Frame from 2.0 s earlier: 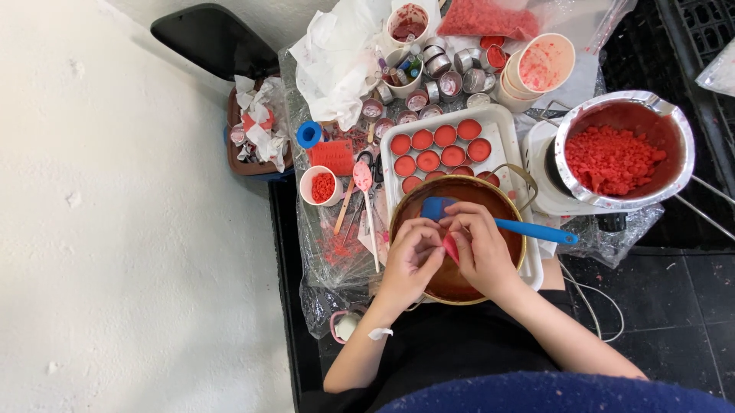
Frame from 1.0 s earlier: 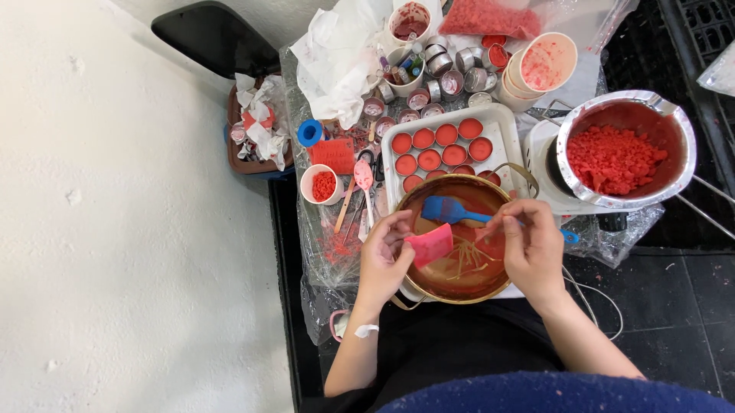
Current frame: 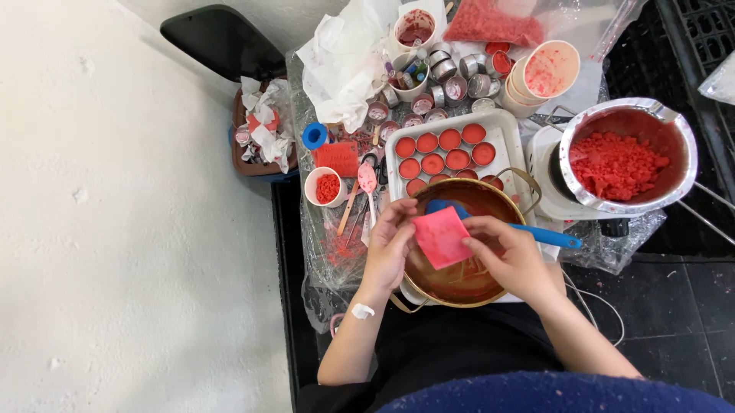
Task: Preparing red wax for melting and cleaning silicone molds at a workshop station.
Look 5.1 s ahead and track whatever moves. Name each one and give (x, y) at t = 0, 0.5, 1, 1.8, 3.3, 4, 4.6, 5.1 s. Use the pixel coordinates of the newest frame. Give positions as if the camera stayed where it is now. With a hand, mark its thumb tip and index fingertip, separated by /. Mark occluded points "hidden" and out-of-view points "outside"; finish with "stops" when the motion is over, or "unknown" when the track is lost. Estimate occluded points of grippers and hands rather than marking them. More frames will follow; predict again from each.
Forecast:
pink square silicone mold: (442, 237) (458, 233) (462, 215) (457, 228) (445, 222) (433, 224) (439, 228) (447, 230)
left hand: (413, 227)/(412, 204) (440, 235)/(445, 226) (446, 248)/(449, 235) (434, 243)/(436, 237) (436, 251)/(431, 241) (410, 239)/(411, 227) (412, 242)/(413, 230) (424, 252)/(421, 240)
right hand: (467, 243)/(464, 225) (470, 229)/(474, 218) (458, 241)/(464, 233) (483, 225)/(491, 221) (452, 241)/(456, 233) (606, 192)/(608, 191) (620, 192)/(609, 184) (471, 238)/(474, 212)

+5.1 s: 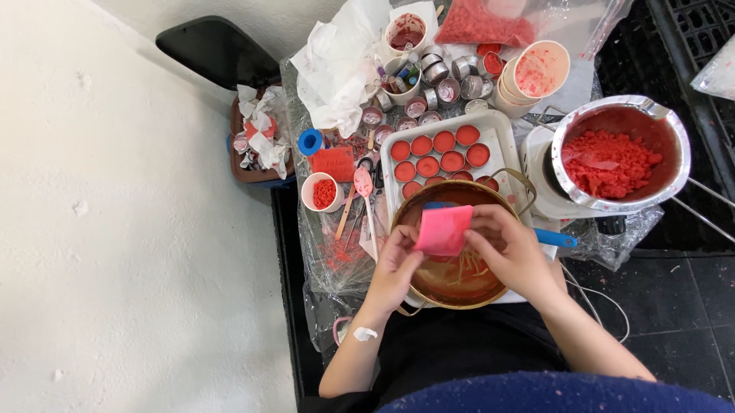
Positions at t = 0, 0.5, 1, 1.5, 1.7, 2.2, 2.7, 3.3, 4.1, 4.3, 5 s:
pink square silicone mold: (444, 231) (460, 247) (442, 221) (443, 223) (447, 224) (450, 227) (454, 236) (451, 235) (438, 231) stops
left hand: (422, 253)/(419, 241) (433, 246)/(439, 239) (442, 250)/(448, 241) (443, 253)/(447, 244) (441, 252)/(445, 243) (424, 243)/(429, 236) (427, 244)/(433, 238) (423, 241)/(430, 235) (401, 230)/(408, 224) (401, 228)/(408, 223) (406, 229)/(414, 225)
right hand: (469, 238)/(472, 212) (460, 237)/(462, 225) (451, 250)/(457, 234) (458, 245)/(457, 236) (459, 242)/(459, 233) (469, 233)/(466, 224) (459, 241)/(450, 228) (465, 249)/(462, 237) (555, 215)/(554, 205) (644, 171)/(619, 159) (461, 230)/(468, 213)

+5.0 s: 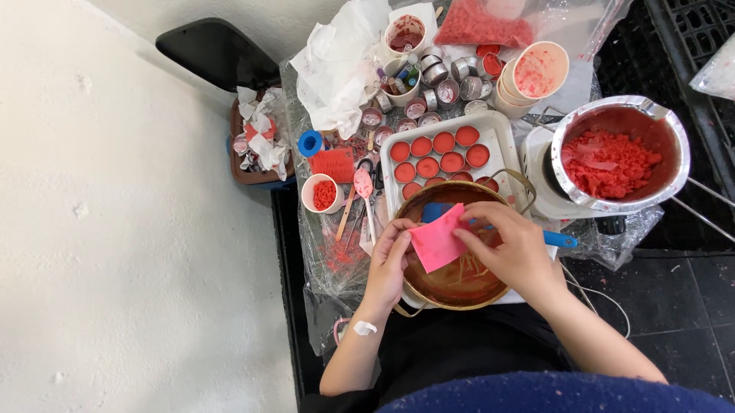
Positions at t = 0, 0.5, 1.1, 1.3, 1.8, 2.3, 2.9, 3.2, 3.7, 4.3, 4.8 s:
pink square silicone mold: (439, 239) (443, 242) (445, 241) (446, 234) (450, 214) (448, 213) (436, 221) (430, 227) (438, 236) (446, 256) (450, 242)
left hand: (405, 233)/(413, 228) (408, 234)/(417, 229) (409, 235)/(417, 231) (412, 237)/(419, 232) (424, 244)/(431, 241) (423, 243)/(429, 239) (401, 236)/(405, 231) (393, 234)/(399, 230) (400, 236)/(406, 232) (438, 257)/(439, 239) (434, 244)/(436, 234)
right hand: (460, 233)/(467, 216) (470, 220)/(473, 209) (632, 182)/(609, 170) (600, 176)/(591, 165) (447, 249)/(449, 235) (443, 245)/(448, 237) (478, 241)/(482, 233) (566, 202)/(573, 194) (561, 185)/(575, 186) (464, 253)/(459, 233) (445, 244)/(452, 229)

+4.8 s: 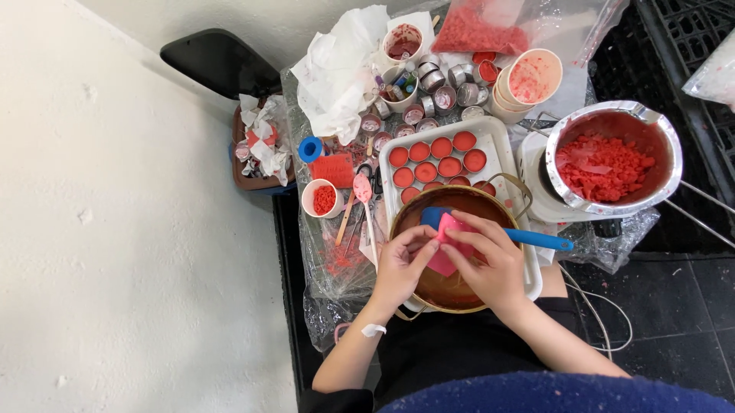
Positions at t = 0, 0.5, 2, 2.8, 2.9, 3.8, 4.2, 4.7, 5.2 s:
left hand: (435, 245)/(437, 235) (443, 248)/(443, 238) (433, 245)/(433, 233) (433, 245)/(433, 233) (434, 247)/(433, 234) (433, 242)/(432, 231) (423, 239)/(423, 228) stops
right hand: (446, 245)/(452, 230) (455, 242)/(457, 233) (467, 235)/(469, 231) (461, 240)/(470, 221) (457, 245)/(457, 226) (457, 245)/(460, 238) (617, 163)/(612, 160) (621, 177)/(601, 170) (611, 181)/(593, 171)

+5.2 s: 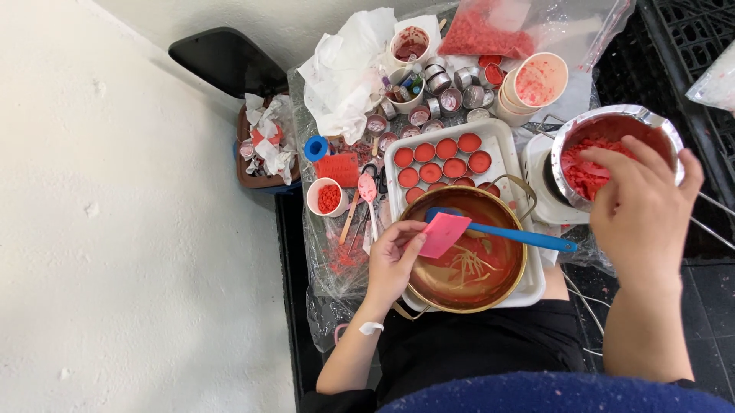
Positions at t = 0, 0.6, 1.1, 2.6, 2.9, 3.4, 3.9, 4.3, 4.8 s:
pink square silicone mold: (443, 234) (443, 237) (443, 248) (445, 245) (448, 244) (449, 248) (447, 244) (442, 238) (439, 232)
left hand: (423, 238)/(423, 226) (423, 233)/(423, 218) (438, 253)/(443, 243) (438, 250)/(436, 242) (439, 250)/(438, 241) (435, 255)/(438, 246) (440, 252)/(438, 243) (440, 255)/(443, 247) (439, 255)/(447, 239)
right hand: (615, 181)/(596, 171) (462, 251)/(464, 235) (464, 252)/(461, 240) (611, 174)/(615, 172) (522, 229)/(528, 217) (483, 245)/(483, 237) (610, 180)/(597, 170) (458, 250)/(461, 235) (457, 255)/(461, 249)

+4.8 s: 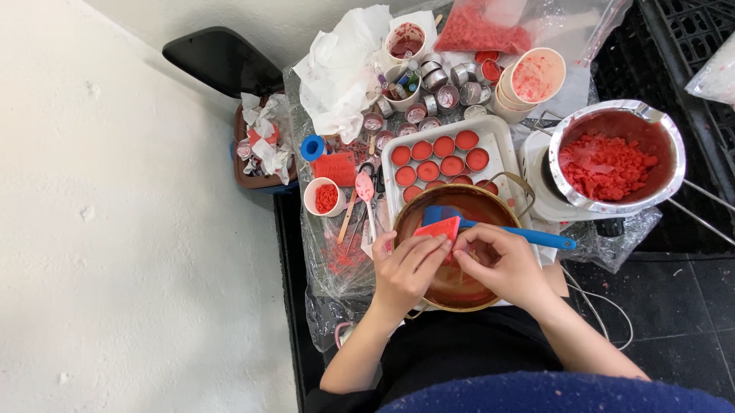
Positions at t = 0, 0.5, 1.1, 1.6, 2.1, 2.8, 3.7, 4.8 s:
left hand: (439, 255)/(447, 239) (429, 234)/(425, 227) (410, 234)/(407, 224) (433, 243)/(435, 233) (435, 248)/(423, 242) (439, 255)/(430, 247) (438, 251)/(424, 247) (435, 249)/(428, 241)
right hand: (458, 255)/(462, 250) (571, 215)/(575, 220) (520, 221)/(521, 211) (464, 240)/(464, 228) (448, 250)/(443, 239) (457, 253)/(451, 245) (461, 256)/(458, 242) (601, 184)/(604, 180)

